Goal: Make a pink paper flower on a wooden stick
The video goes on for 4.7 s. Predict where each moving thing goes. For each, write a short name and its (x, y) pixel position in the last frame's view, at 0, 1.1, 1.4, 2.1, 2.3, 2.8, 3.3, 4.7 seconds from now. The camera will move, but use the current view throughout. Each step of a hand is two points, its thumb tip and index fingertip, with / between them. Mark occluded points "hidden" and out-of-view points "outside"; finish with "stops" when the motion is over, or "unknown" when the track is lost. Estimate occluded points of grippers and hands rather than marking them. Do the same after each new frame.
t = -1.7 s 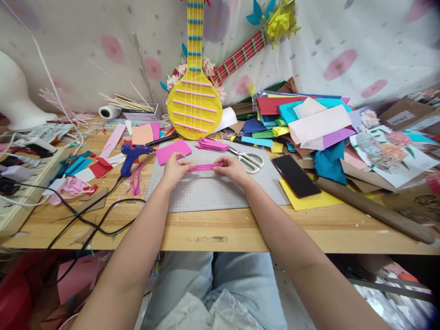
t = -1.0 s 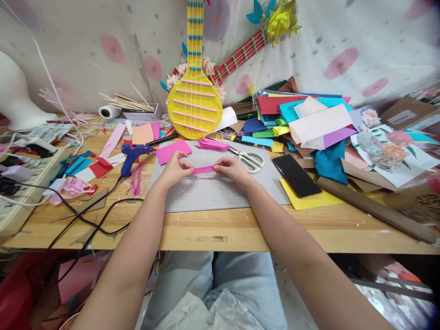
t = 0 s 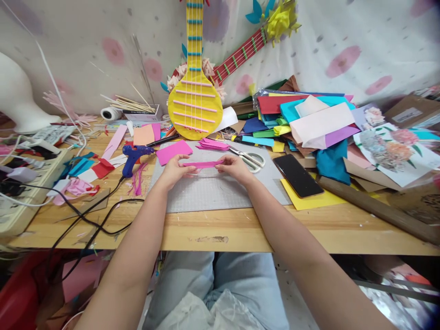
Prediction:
pink pointed paper petal strip: (202, 165) (213, 144) (209, 149) (213, 153) (211, 154) (222, 155) (226, 144) (206, 156)
left hand: (197, 167)/(189, 157) (178, 159)/(179, 157) (175, 157)/(177, 156) (172, 158)/(174, 155) (178, 155)/(180, 146) (209, 157)/(208, 148) (194, 163)/(195, 151) (200, 152)/(203, 144)
right hand: (215, 166)/(217, 165) (222, 147)/(227, 139) (215, 152)/(219, 145) (225, 156)/(226, 154) (223, 157)/(223, 155) (232, 158)/(231, 157) (238, 151)/(238, 148) (215, 155)/(218, 164)

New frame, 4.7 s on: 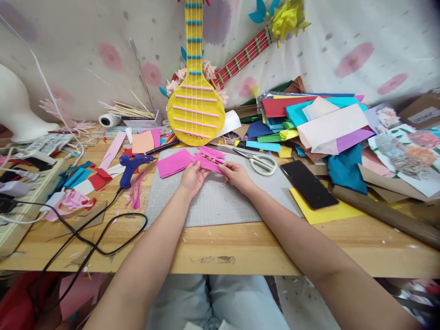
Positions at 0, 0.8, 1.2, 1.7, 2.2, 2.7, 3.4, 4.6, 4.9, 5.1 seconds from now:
pink pointed paper petal strip: (208, 165) (204, 164) (208, 169) (209, 173) stops
left hand: (202, 161)/(205, 153) (192, 153)/(210, 157) (199, 157)/(208, 158) (201, 161)/(208, 159) (204, 163)/(209, 160) (205, 162)/(212, 162) (211, 163)/(217, 164) (211, 164)/(215, 168) (216, 169)/(218, 173) (217, 173)/(217, 177)
right hand: (218, 165)/(222, 174) (212, 173)/(213, 163) (219, 165)/(218, 161) (219, 168)/(218, 169) (217, 172)/(218, 165) (214, 170)/(218, 168) (211, 177)/(215, 173) (210, 162)/(215, 168) (212, 161)/(218, 165) (213, 162)/(216, 167)

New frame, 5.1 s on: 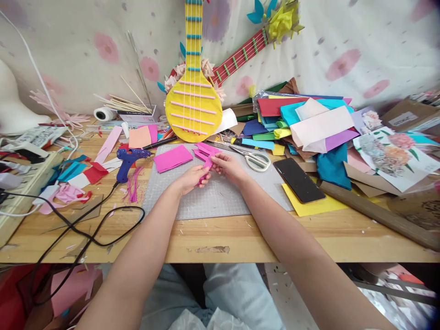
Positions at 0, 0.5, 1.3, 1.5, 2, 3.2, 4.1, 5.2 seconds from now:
pink pointed paper petal strip: (205, 170) (206, 167) (206, 167) (205, 172) (204, 171) (185, 162) (179, 158) (188, 158)
pink pointed paper petal strip: hidden hidden hidden hidden hidden (203, 156) (193, 160) (203, 167)
left hand: (214, 167)/(214, 172) (213, 175)/(214, 173) (210, 173)/(213, 177) (207, 162)/(213, 172) (212, 169)/(214, 173) (188, 157)/(192, 154) (191, 156)/(187, 159) (202, 162)/(200, 157)
right hand: (210, 157)/(213, 162) (210, 158)/(216, 163) (210, 158)/(214, 163) (211, 159)/(215, 164) (209, 160)/(214, 162) (214, 158)/(217, 155) (212, 160)/(210, 156) (204, 166)/(208, 168)

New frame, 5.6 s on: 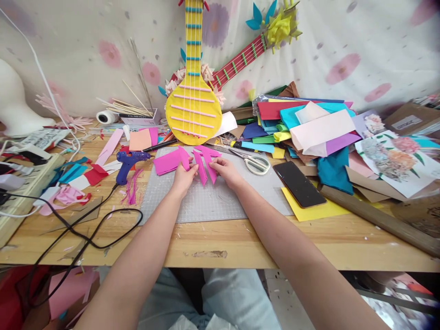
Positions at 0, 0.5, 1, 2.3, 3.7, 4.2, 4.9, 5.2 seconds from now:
pink pointed paper petal strip: (184, 160) (188, 161) (189, 161) (196, 168) (206, 168) (204, 174) (199, 166) (175, 159)
pink pointed paper petal strip: (201, 169) (204, 171) (203, 170) (197, 169) (206, 168) (204, 174) (199, 166) (175, 159)
left hand: (200, 165)/(194, 158) (204, 166)/(203, 167) (205, 165)/(204, 168) (200, 161)/(207, 161) (211, 174)/(211, 181) (212, 174)/(216, 181) (205, 167)/(207, 175) (181, 156)/(185, 160)
right hand: (207, 163)/(213, 167) (204, 169)/(206, 170) (204, 169)/(206, 169) (203, 165)/(207, 163) (206, 165)/(210, 170) (206, 164)/(210, 168) (209, 159)/(213, 164) (214, 157)/(212, 150)

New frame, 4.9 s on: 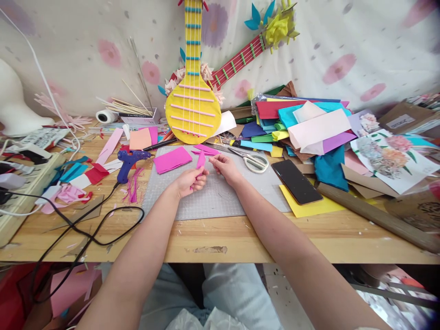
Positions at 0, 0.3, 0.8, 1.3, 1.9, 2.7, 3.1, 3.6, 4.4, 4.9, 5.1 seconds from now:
pink pointed paper petal strip: (199, 165) (176, 158) (177, 158) (182, 162) (173, 161) (185, 161) (181, 161) (181, 161) (190, 161) (184, 160) (185, 160)
bunch of pink paper petals: (206, 150) (205, 150) (204, 158) (203, 168) (199, 167) (200, 176) (197, 178) (201, 166) (201, 167) (199, 165) (197, 172)
pink pointed paper petal strip: (199, 165) (176, 158) (177, 158) (182, 162) (173, 161) (185, 161) (181, 161) (181, 161) (190, 161) (184, 160) (185, 160)
left hand: (205, 166)/(207, 173) (182, 155)/(186, 158) (189, 158)/(190, 161) (200, 163)/(193, 168) (189, 165)/(188, 164) (198, 169)/(196, 170) (195, 169)/(191, 171) (195, 167)/(193, 166) (199, 173)/(198, 166) (198, 168)/(194, 165) (198, 163)/(191, 172)
right hand: (209, 158)/(213, 163) (214, 156)/(212, 149) (212, 159)/(213, 158) (206, 168)/(209, 165) (206, 165)/(206, 159) (202, 170)/(200, 171) (197, 186)/(192, 175) (210, 172)/(207, 170) (204, 166)/(206, 164) (202, 167)/(205, 165) (199, 175)/(203, 167)

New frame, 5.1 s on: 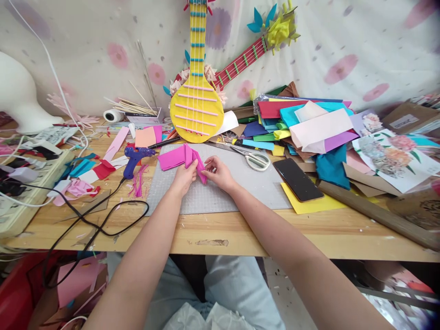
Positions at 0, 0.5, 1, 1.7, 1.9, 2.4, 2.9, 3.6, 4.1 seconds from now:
pink pointed paper petal strip: (188, 157) (189, 157) (191, 157) (193, 157) (193, 157) (190, 157) (193, 156) (197, 163) (200, 165)
pink pointed paper petal strip: (188, 157) (189, 157) (191, 157) (193, 157) (193, 157) (190, 157) (193, 156) (197, 163) (200, 165)
left hand: (201, 159)/(194, 168) (204, 162)/(199, 167) (206, 163)/(201, 168) (206, 163)/(201, 169) (207, 164)/(202, 169) (204, 162)/(201, 167) (204, 161)/(208, 164) (195, 152)/(209, 168) (206, 159)/(212, 162)
right hand: (201, 171)/(205, 164) (205, 168)/(206, 166) (205, 166)/(206, 168) (205, 167)/(206, 169) (205, 168)/(206, 169) (203, 164)/(205, 171) (205, 167)/(209, 174) (204, 163)/(206, 166) (201, 166)/(205, 169)

